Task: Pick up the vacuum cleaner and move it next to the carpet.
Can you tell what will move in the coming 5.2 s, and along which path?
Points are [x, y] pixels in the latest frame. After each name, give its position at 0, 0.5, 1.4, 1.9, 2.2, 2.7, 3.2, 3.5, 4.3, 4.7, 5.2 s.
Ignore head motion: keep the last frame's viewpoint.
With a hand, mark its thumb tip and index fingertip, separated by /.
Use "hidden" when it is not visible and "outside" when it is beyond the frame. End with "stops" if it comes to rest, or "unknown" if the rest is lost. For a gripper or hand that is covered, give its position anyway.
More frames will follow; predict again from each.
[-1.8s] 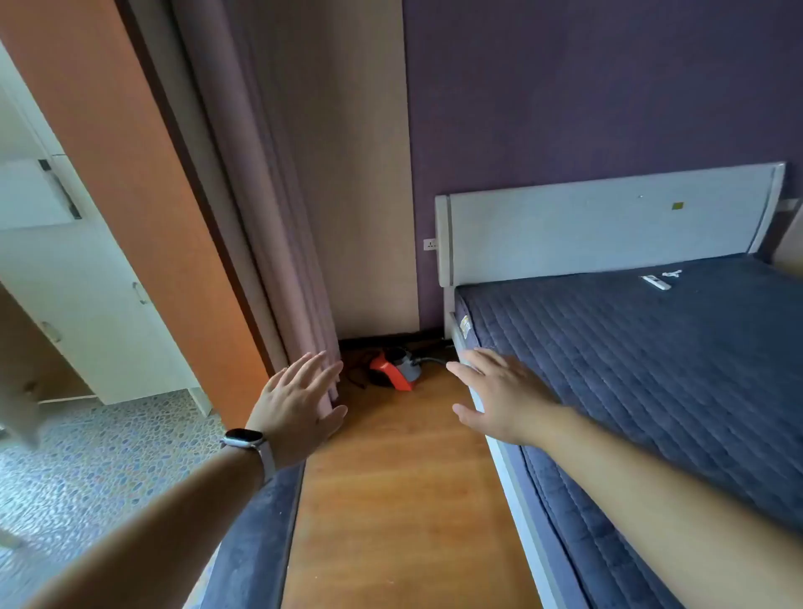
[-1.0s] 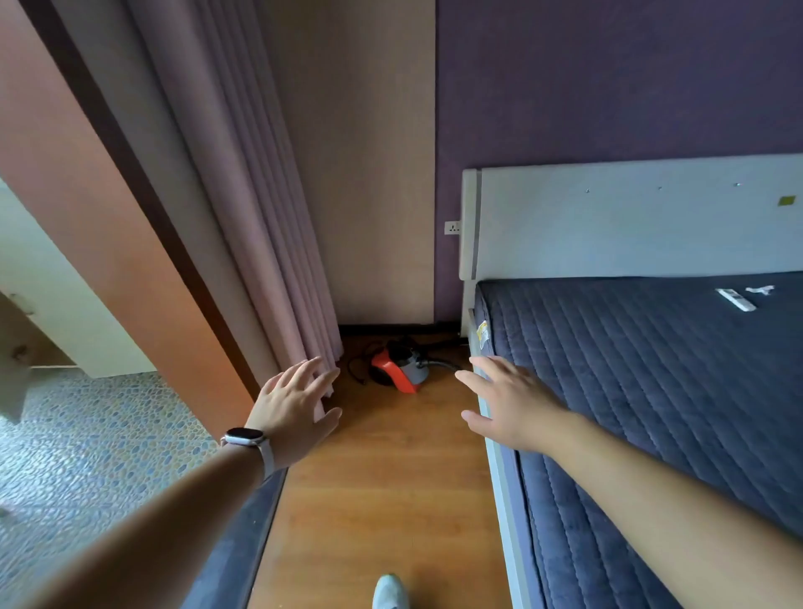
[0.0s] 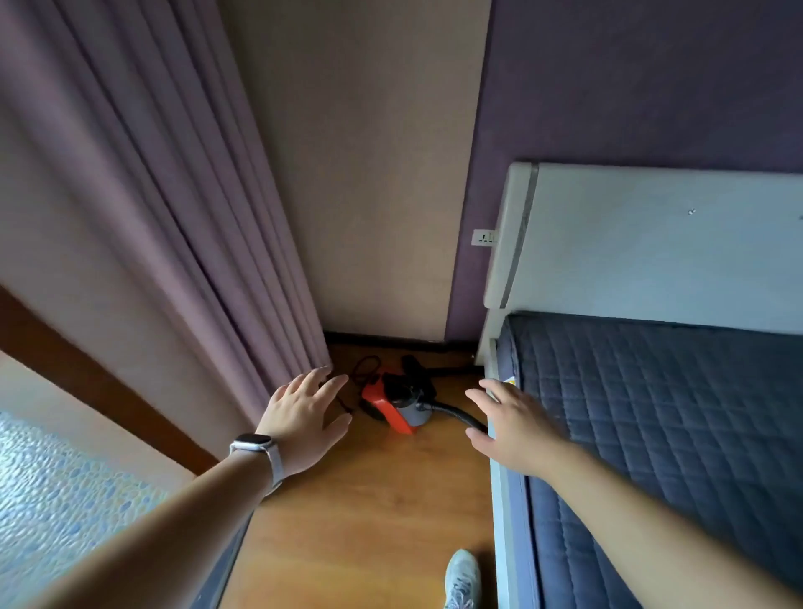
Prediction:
red canister vacuum cleaner: [395, 401] [395, 401] [395, 401] [395, 401] [398, 399] [393, 401] [373, 399] [362, 380] [327, 305] [325, 289] [381, 273]
left hand: [350, 410]/[346, 368] [392, 335]/[384, 309] [400, 353]/[397, 347] [402, 386]/[400, 374] [409, 385]/[401, 380] [407, 390]/[392, 386] [392, 375]/[377, 370] [384, 344]/[363, 352] [349, 235]/[323, 251] [342, 216]/[314, 230] [365, 215]/[352, 223]
right hand: [467, 424]/[468, 386] [482, 348]/[480, 327] [448, 373]/[452, 364] [448, 406]/[452, 396] [452, 418]/[458, 410] [460, 419]/[462, 413] [446, 399]/[449, 394] [440, 369]/[443, 363] [447, 286]/[449, 276] [447, 247]/[453, 246] [423, 179]/[431, 170]

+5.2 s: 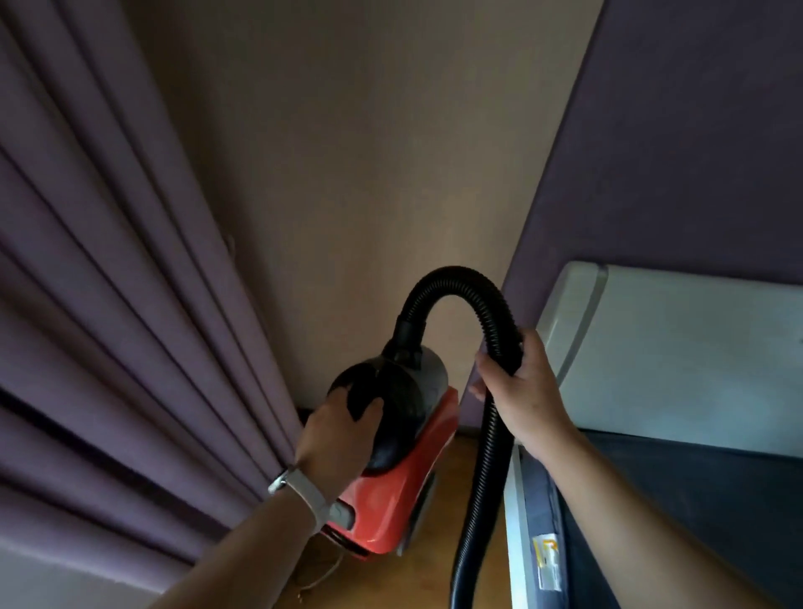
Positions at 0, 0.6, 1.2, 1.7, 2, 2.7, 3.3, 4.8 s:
red canister vacuum cleaner: [391, 446] [410, 456] [411, 424] [384, 420] [376, 441] [400, 547] hidden hidden
left hand: [375, 395]/[352, 396] [494, 432]/[462, 424] [473, 354]/[465, 356] [429, 341]/[382, 318] [391, 367]/[386, 371] [473, 484]/[467, 477] unknown
right hand: [477, 356]/[492, 341] [438, 314]/[465, 295] [461, 397]/[469, 377] [444, 389]/[455, 383] [436, 376]/[452, 369] [562, 504]/[591, 522] unknown

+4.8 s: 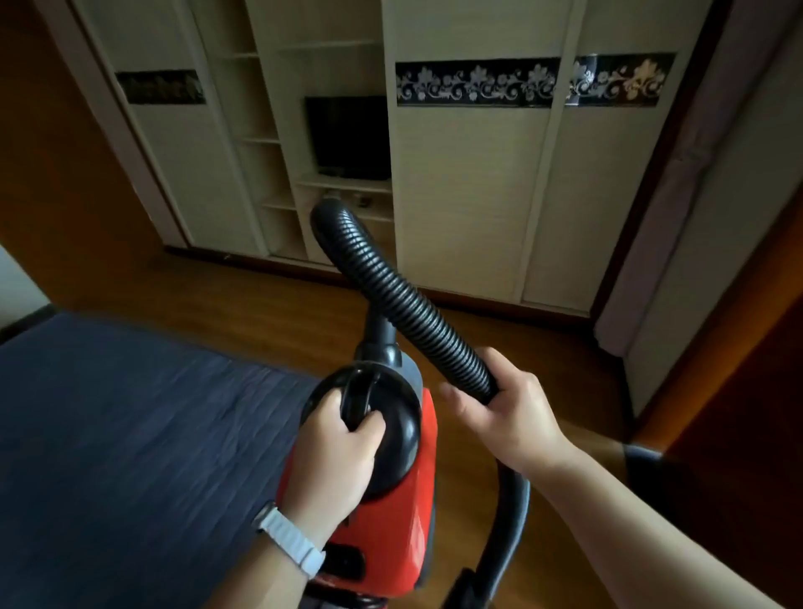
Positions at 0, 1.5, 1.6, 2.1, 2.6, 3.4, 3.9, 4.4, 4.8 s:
red canister vacuum cleaner: [370, 475] [441, 166] [437, 166] [423, 149] [369, 155] [287, 155] [249, 144] [199, 147] [167, 150]
left hand: [374, 411]/[371, 421] [446, 150]/[444, 150] [442, 151]/[440, 151] [417, 137]/[416, 138] [362, 144]/[362, 147] [277, 149]/[276, 150] [238, 137]/[237, 138] [189, 140]/[188, 141] [158, 143]/[157, 144]
right hand: [443, 389]/[462, 380] [475, 151]/[482, 150] [468, 150]/[474, 149] [435, 135]/[438, 132] [375, 138]/[376, 137] [287, 141]/[289, 135] [248, 135]/[250, 129] [200, 136]/[200, 131] [168, 138]/[168, 134]

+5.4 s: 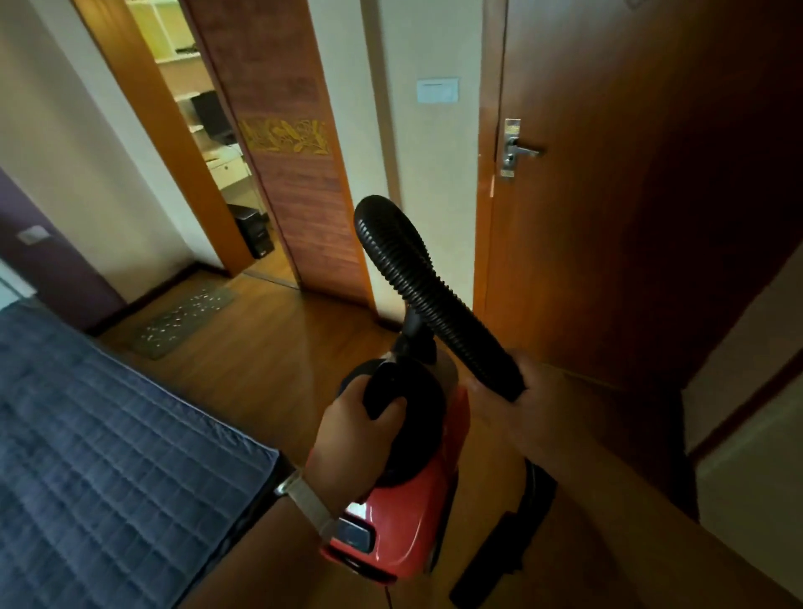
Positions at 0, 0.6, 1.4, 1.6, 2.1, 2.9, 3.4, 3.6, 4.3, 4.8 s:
red canister vacuum cleaner: [399, 465] [308, 296] [251, 204] [241, 198] [202, 201] [159, 187] [145, 196] [127, 205] [100, 224] [136, 264]
left hand: [400, 399]/[392, 397] [313, 269]/[308, 272] [244, 192]/[241, 192] [231, 187]/[226, 186] [198, 199]/[196, 200] [162, 190]/[159, 189] [145, 191]/[142, 190] [135, 205]/[131, 202] [103, 228]/[101, 233] [135, 271]/[131, 278]
right hand: [465, 388]/[481, 376] [345, 247]/[350, 235] [269, 175]/[273, 167] [256, 168]/[260, 165] [215, 164]/[218, 164] [172, 151]/[177, 153] [162, 151]/[173, 157] [156, 162]/[162, 160] [148, 179]/[150, 177] [170, 223]/[173, 223]

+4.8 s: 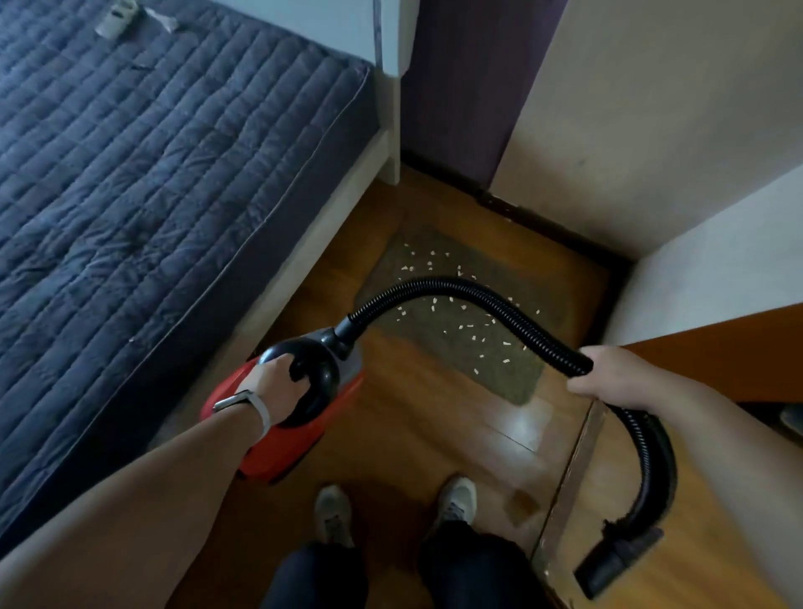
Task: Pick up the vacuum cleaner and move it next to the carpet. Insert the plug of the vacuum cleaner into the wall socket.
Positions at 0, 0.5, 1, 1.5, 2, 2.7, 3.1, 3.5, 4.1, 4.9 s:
red canister vacuum cleaner: [289, 404] [315, 396] [319, 403] [315, 399] [321, 387] [311, 387] [316, 390] [332, 388] [340, 397] [352, 392]
left hand: [305, 376]/[293, 366] [316, 378]/[314, 382] [314, 383]/[311, 391] [325, 376]/[315, 377] [338, 364]/[326, 358] [281, 401]/[277, 392] [280, 405]/[283, 394] [296, 388]/[303, 384] [295, 381]/[302, 387] [269, 367]/[279, 374]
right hand: [568, 392]/[581, 388] [474, 388]/[477, 385] [456, 361]/[457, 345] [436, 347]/[442, 335] [393, 359]/[391, 346] [296, 387]/[304, 375] [318, 387]/[328, 378] [337, 384]/[347, 373] [344, 394]/[358, 380] [358, 390]/[370, 379]

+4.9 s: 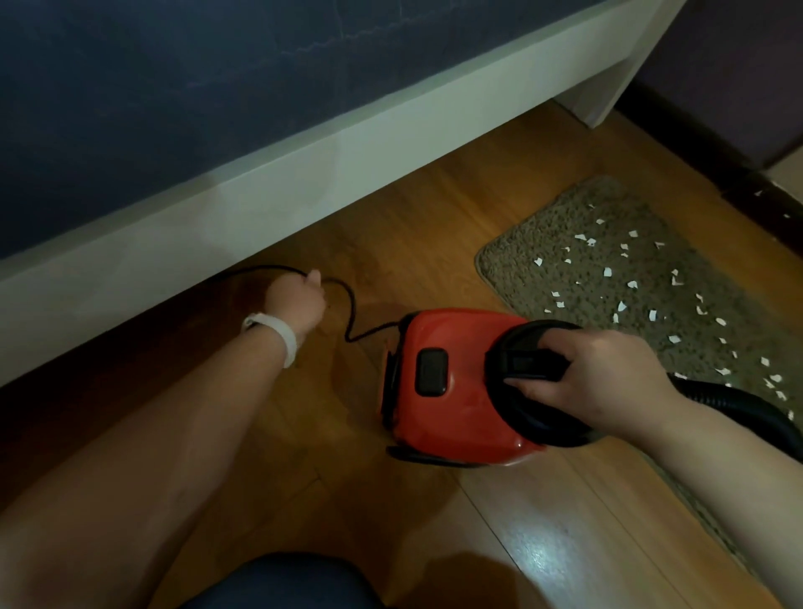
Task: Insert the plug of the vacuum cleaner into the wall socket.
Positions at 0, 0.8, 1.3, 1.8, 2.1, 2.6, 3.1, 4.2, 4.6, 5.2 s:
red canister vacuum cleaner: [487, 385] [500, 367] [504, 377] [502, 377] [502, 375] [516, 384] stops
black power cord with plug: [295, 270] [294, 320] [303, 314] [308, 306] [309, 303] [360, 287] [380, 286] [396, 309] [455, 167] [722, 127]
left hand: [312, 270]/[320, 296] [322, 456]/[305, 462] [344, 429]/[334, 437] [341, 393]/[322, 405] [342, 362]/[328, 366] [445, 389]/[451, 399] [414, 327]/[437, 355] [402, 327]/[399, 323] [432, 244]/[455, 254] [624, 271]/[616, 317]
right hand: [512, 385]/[544, 373] [520, 365]/[548, 350] [526, 373]/[552, 354] [529, 375]/[557, 359] [527, 376]/[557, 358] [458, 301]/[462, 335] [472, 320]/[468, 325] [517, 386]/[528, 423] [516, 356]/[511, 364] [677, 159]/[639, 181]

